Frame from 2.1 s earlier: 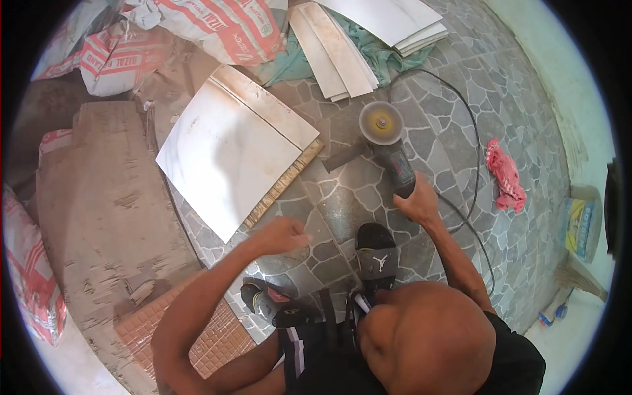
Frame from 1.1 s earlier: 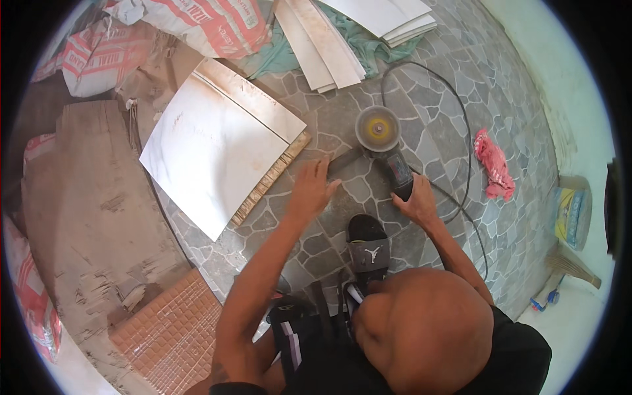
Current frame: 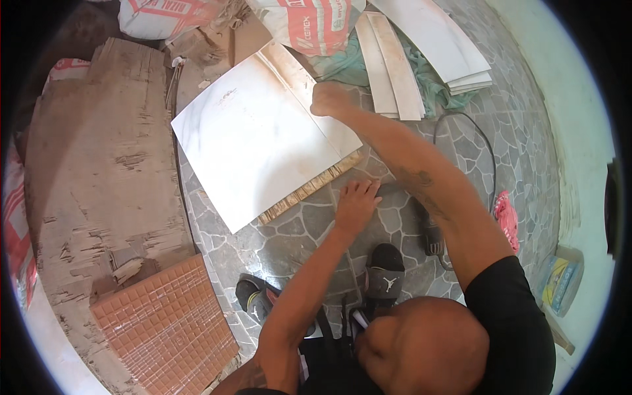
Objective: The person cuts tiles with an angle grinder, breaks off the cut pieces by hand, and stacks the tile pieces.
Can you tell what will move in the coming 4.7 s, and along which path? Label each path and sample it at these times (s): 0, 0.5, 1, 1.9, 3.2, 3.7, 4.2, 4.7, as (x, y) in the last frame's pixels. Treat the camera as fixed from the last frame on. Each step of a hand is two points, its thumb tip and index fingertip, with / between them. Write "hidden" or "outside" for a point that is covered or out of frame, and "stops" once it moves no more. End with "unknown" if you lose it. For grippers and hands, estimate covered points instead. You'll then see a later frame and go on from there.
narrow white tile strip: (303, 91) (306, 92) (330, 101) (396, 64) stops
trimmed white marble tile: (252, 141) (252, 141) (252, 141) (252, 141) (252, 132) (290, 146) (516, 122) (503, 58)
left hand: (379, 201)/(378, 182) (379, 201)/(378, 182) (378, 200)/(377, 180) (374, 202)/(373, 182) (194, 173)/(200, 181) (215, 195)/(231, 202) (372, 128)/(368, 148) (225, 242)/(218, 238)
right hand: (318, 105)/(321, 102) (307, 81)/(310, 83) (344, 85)/(341, 91) (401, 62)/(401, 65) (307, 195)/(312, 213) (325, 170)/(314, 180) (523, 139)/(512, 122) (510, 82)/(506, 75)

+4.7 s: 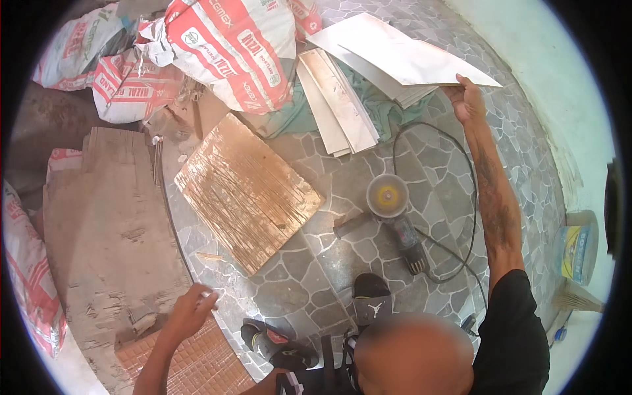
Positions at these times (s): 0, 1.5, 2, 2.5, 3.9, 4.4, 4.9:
trimmed white marble tile: (413, 59) (389, 57) stops
white marble tile with brown back: (190, 363) (179, 368) (177, 370) (176, 371) (233, 245) (253, 241) (260, 241)
left hand: (214, 296)/(210, 293) outside outside outside (276, 285)/(270, 252) (193, 226)/(179, 221) (192, 202)/(189, 206)

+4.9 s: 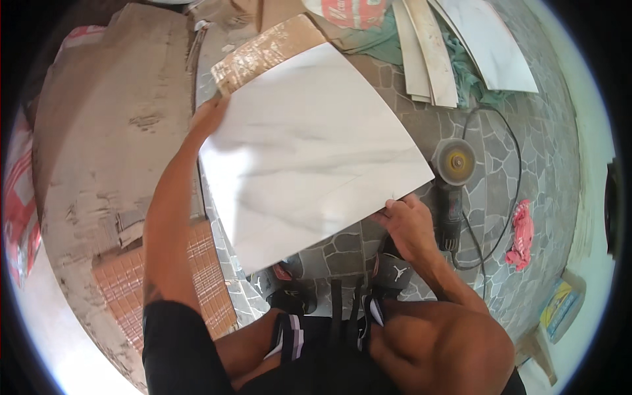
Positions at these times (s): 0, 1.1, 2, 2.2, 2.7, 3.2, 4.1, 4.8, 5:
angle grinder: (451, 190) (451, 190) (451, 190) (451, 190) (440, 188) (441, 183) (445, 185) (370, 105) (357, 111)
white marble tile with brown back: (306, 156) (278, 105) (287, 102) (285, 92) stops
left hand: (227, 95)/(219, 100) (214, 161)/(230, 175) (247, 162)/(210, 157) (298, 190)/(274, 147) (294, 181)/(259, 143) (292, 192)/(244, 146) (287, 191)/(243, 150) (348, 122)/(331, 78) (333, 126)/(323, 91)
right hand: (390, 200)/(381, 187) (329, 42)/(337, 40) (448, 32)/(444, 29) (513, 155)/(509, 154) (426, 218)/(453, 206) (426, 212)/(451, 201) (431, 212)/(455, 201) (382, 152)/(376, 154) (370, 159)/(368, 161)

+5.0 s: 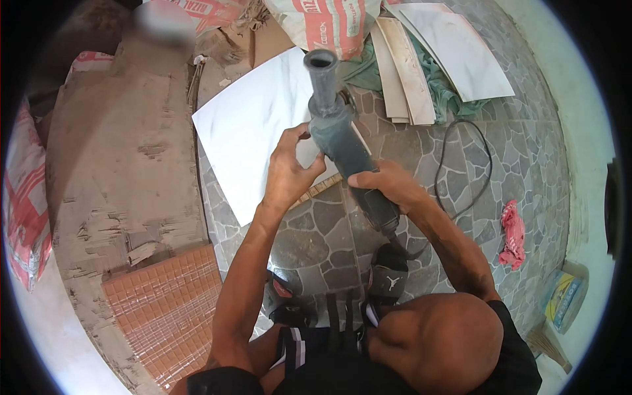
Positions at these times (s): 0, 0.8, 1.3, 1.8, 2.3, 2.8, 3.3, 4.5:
angle grinder: (339, 140) (277, 117) (262, 78) (261, 64) (263, 62) (263, 61) (264, 60) (266, 66)
left hand: (319, 155)/(308, 124) (298, 117)/(297, 126) (281, 78)/(276, 87) (279, 65)/(271, 76) (282, 64)/(273, 74) (282, 64)/(273, 75) (283, 64)/(273, 76) (285, 68)/(274, 80)
right hand: (352, 181)/(352, 183) (291, 165)/(303, 161) (276, 126)/(297, 111) (263, 104)/(290, 97) (265, 103)/(286, 103) (265, 102)/(286, 102) (264, 101)/(285, 103) (268, 107)/(289, 108)

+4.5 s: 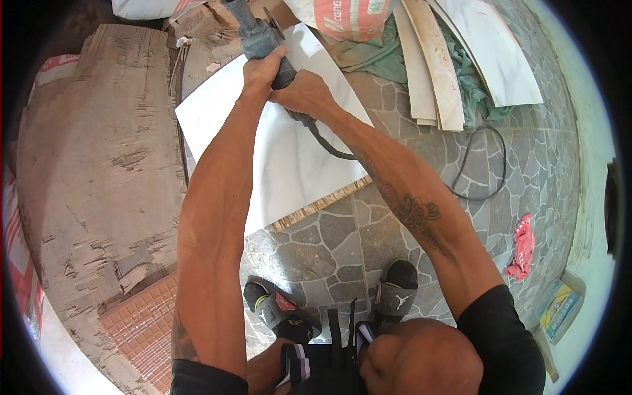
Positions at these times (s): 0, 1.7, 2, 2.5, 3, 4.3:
angle grinder: (262, 45) (271, 58) (273, 62) (275, 65) (277, 69) (284, 82)
left hand: (286, 48)/(273, 61) (294, 63)/(280, 75) (296, 66)/(284, 77) (298, 71)/(285, 82) (300, 75)/(287, 86) (308, 89)/(292, 100)
right hand: (264, 97)/(291, 98) (273, 117)/(300, 112) (275, 120)/(301, 115) (278, 124)/(303, 121) (280, 130)/(307, 125) (287, 147)/(314, 137)

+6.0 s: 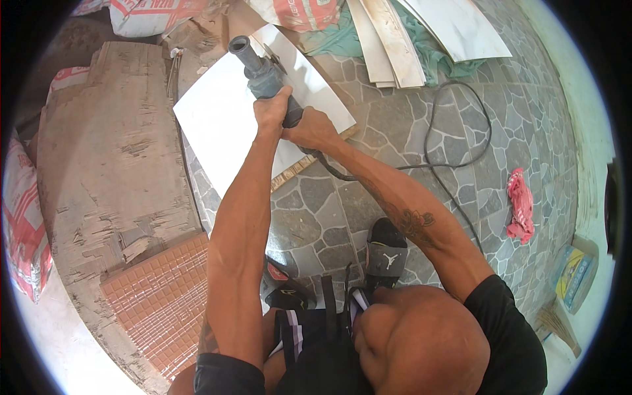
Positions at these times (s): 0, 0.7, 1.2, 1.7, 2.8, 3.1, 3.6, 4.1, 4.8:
angle grinder: (268, 85) (271, 90) (273, 94) (276, 98) (282, 104) (284, 106) (287, 111) (290, 116) (294, 122)
left hand: (290, 88)/(279, 101) (294, 93)/(283, 105) (296, 97)/(285, 109) (298, 100)/(289, 111) (304, 107)/(292, 116) (305, 109)/(292, 119) (311, 113)/(297, 123) (313, 119)/(296, 129) (317, 125)/(295, 133)
right hand: (274, 136)/(303, 125) (278, 141)/(308, 129) (283, 144)/(312, 133) (286, 149)/(315, 136) (295, 157)/(321, 143) (296, 159)/(324, 145) (299, 164)/(326, 150) (302, 170)/(328, 157) (305, 176)/(330, 158)

